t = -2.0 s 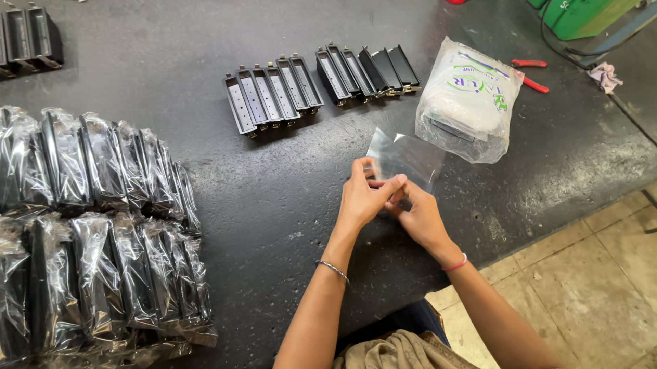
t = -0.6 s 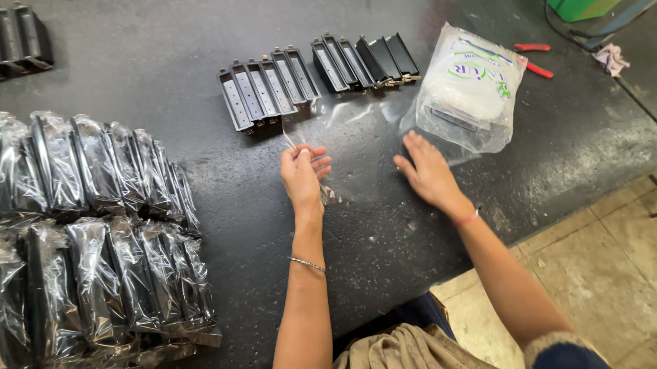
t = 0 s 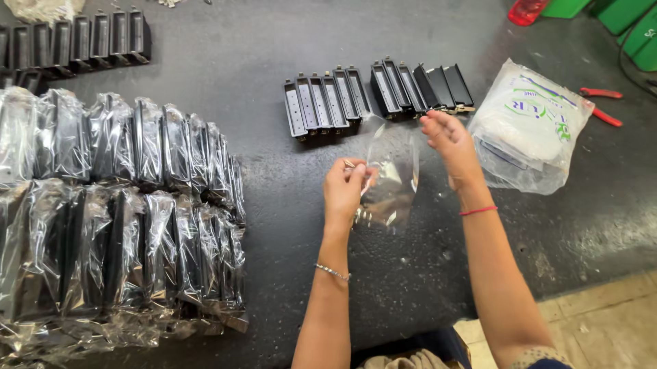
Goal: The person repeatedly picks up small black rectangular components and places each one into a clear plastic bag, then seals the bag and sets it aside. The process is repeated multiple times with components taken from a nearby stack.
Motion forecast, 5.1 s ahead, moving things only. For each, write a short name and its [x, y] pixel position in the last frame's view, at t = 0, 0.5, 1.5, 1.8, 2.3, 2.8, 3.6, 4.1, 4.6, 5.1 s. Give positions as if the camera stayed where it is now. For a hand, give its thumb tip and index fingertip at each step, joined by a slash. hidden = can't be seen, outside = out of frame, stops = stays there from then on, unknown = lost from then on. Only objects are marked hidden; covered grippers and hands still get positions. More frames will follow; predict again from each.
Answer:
clear plastic bag: [388, 176] [375, 227] [375, 224] [372, 225] [386, 223] [376, 216] [379, 222] [382, 218] [380, 234] [375, 230]
left hand: [361, 168]/[362, 165] [361, 168]/[359, 164] [344, 160]/[347, 167] [352, 165]/[352, 167] [352, 161]/[350, 180] [351, 161]/[351, 171] [345, 163]/[343, 166] [339, 159]/[338, 172] [365, 166]/[363, 169] [350, 158]/[351, 174]
right hand: [430, 124]/[426, 115] [376, 179]/[373, 175] [371, 170]/[369, 169] [366, 168]/[367, 170] [369, 170]/[368, 169] [369, 159]/[373, 173] [378, 170]/[376, 166] [381, 152]/[381, 163] [372, 173]/[370, 165] [366, 165]/[362, 170]

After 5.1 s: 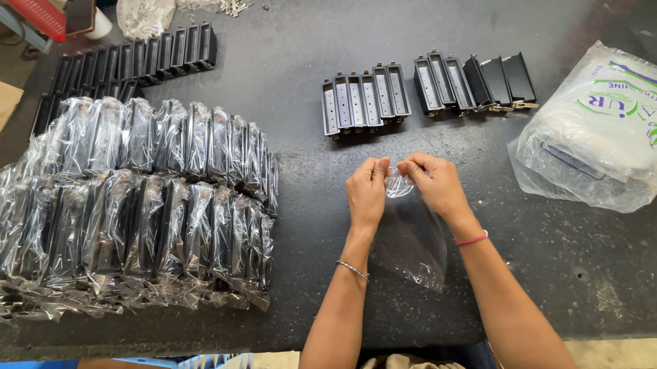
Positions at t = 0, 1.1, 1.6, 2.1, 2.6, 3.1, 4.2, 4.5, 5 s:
clear plastic bag: [409, 232] [366, 225] [448, 158] [456, 164] [433, 160] [401, 170] [339, 176] [340, 172] [347, 170]
black rectangular component: [398, 90] [398, 90] [398, 90] [398, 90] [398, 90] [398, 90] [398, 90] [398, 90] [423, 123]
left hand: [387, 157]/[388, 173] [357, 151]/[356, 165] [444, 196]/[443, 207] [456, 213]/[446, 229] [382, 156]/[390, 164] [355, 165]/[351, 168] [382, 195]/[381, 150] [375, 168]/[378, 153] [382, 161]/[386, 148]
right hand: [404, 164]/[400, 169] [407, 188]/[390, 191] [444, 153]/[440, 130] [432, 141]/[438, 129] [405, 169]/[420, 126] [378, 196]/[391, 157] [389, 198]/[381, 177] [409, 145]/[408, 133] [417, 150]/[439, 147]

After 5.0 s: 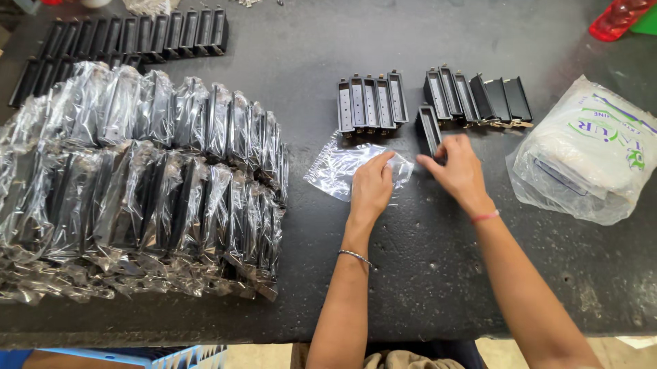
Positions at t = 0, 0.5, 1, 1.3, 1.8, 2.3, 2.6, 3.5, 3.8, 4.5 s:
clear plastic bag: [351, 170] [363, 177] [394, 175] [391, 173] [391, 176] [405, 176] [404, 176] [417, 204] [417, 209] [405, 190]
black rectangular component: [429, 131] [438, 196] [420, 178] [404, 171] [389, 171] [389, 175] [392, 176] [388, 198] [400, 209] [407, 190]
left hand: [387, 164]/[390, 152] [411, 166]/[412, 152] [451, 182]/[453, 164] [451, 181]/[451, 163] [454, 184]/[453, 165] [369, 153]/[377, 146] [385, 182]/[401, 169] [408, 167]/[375, 155] [420, 187]/[395, 182] [387, 156]/[382, 162]
right hand: [419, 157]/[440, 156] [468, 198]/[469, 205] [447, 192]/[435, 183] [432, 190]/[427, 183] [426, 208]/[419, 200] [405, 209]/[409, 195] [410, 203]/[407, 196] [461, 156]/[459, 155] [458, 160]/[451, 162] [419, 180]/[410, 175]

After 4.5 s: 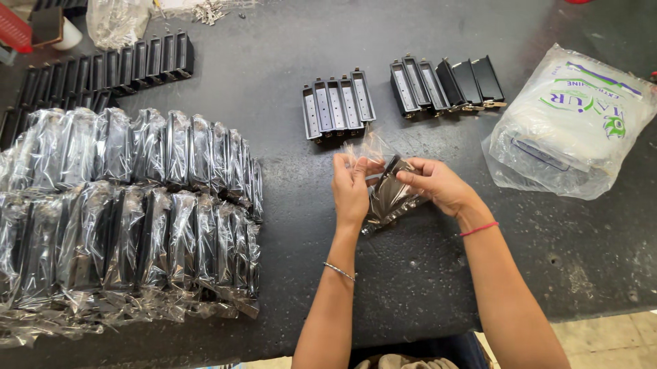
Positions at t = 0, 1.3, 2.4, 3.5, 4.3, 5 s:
clear plastic bag: [386, 187] [379, 203] [383, 200] [378, 180] stops
black rectangular component: [386, 188] [380, 208] [384, 209] [371, 185] [375, 183] [377, 183]
left hand: [362, 156]/[359, 162] [380, 171]/[365, 175] [396, 183]/[362, 152] [380, 179]/[368, 165] [385, 178]/[373, 168] [382, 184]/[375, 169]
right hand: [400, 174]/[392, 170] [392, 197]/[382, 188] [401, 199]/[389, 185] [416, 159]/[405, 162] [398, 175]/[388, 162] [393, 167]/[383, 164]

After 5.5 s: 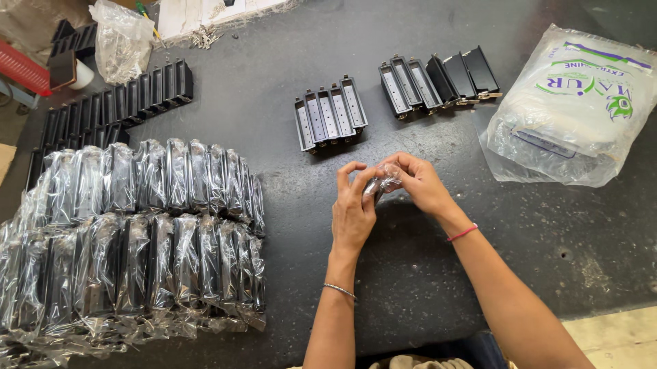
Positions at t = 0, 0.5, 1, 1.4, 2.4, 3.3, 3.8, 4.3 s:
left hand: [371, 192]/[376, 171] [374, 189]/[380, 170] [377, 191]/[381, 172] [379, 191]/[382, 169] [377, 185]/[378, 169] [379, 192]/[377, 169] [384, 185]/[374, 172] [383, 187]/[383, 176]
right hand: [389, 167]/[380, 171] [401, 164]/[384, 171] [394, 175]/[383, 173] [393, 172]/[386, 170] [392, 182]/[383, 171] [391, 172]/[385, 173] stops

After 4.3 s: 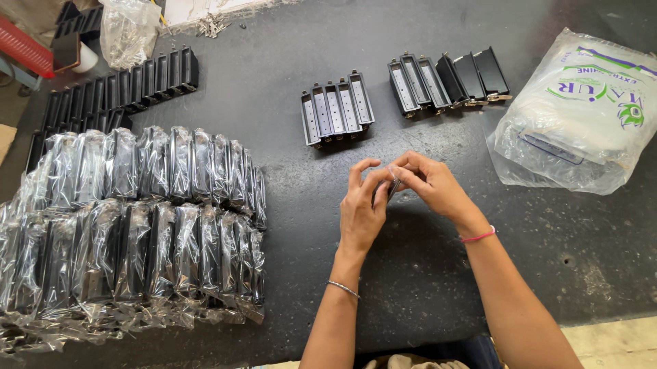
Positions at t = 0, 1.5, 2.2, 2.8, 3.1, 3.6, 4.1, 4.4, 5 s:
clear plastic bag: [387, 187] [378, 187] [368, 177] [112, 102] [107, 120] [99, 128] hidden hidden hidden
black rectangular component: [385, 189] [376, 189] [366, 174] [112, 102] [107, 120] [99, 128] hidden hidden hidden
left hand: [387, 185]/[388, 174] [385, 182]/[374, 168] [341, 154]/[359, 145] [109, 93]/[106, 85] [89, 102]/[97, 107] [88, 104]/[99, 108] [241, 110]/[229, 78] [365, 170]/[357, 150] [349, 162]/[351, 153]
right hand: [396, 171]/[391, 173] [389, 182]/[385, 176] [397, 160]/[393, 137] [394, 163]/[389, 148] [394, 162]/[389, 149] [397, 166]/[392, 153] [393, 175]/[388, 164] [397, 170]/[393, 162] [502, 163]/[505, 157]

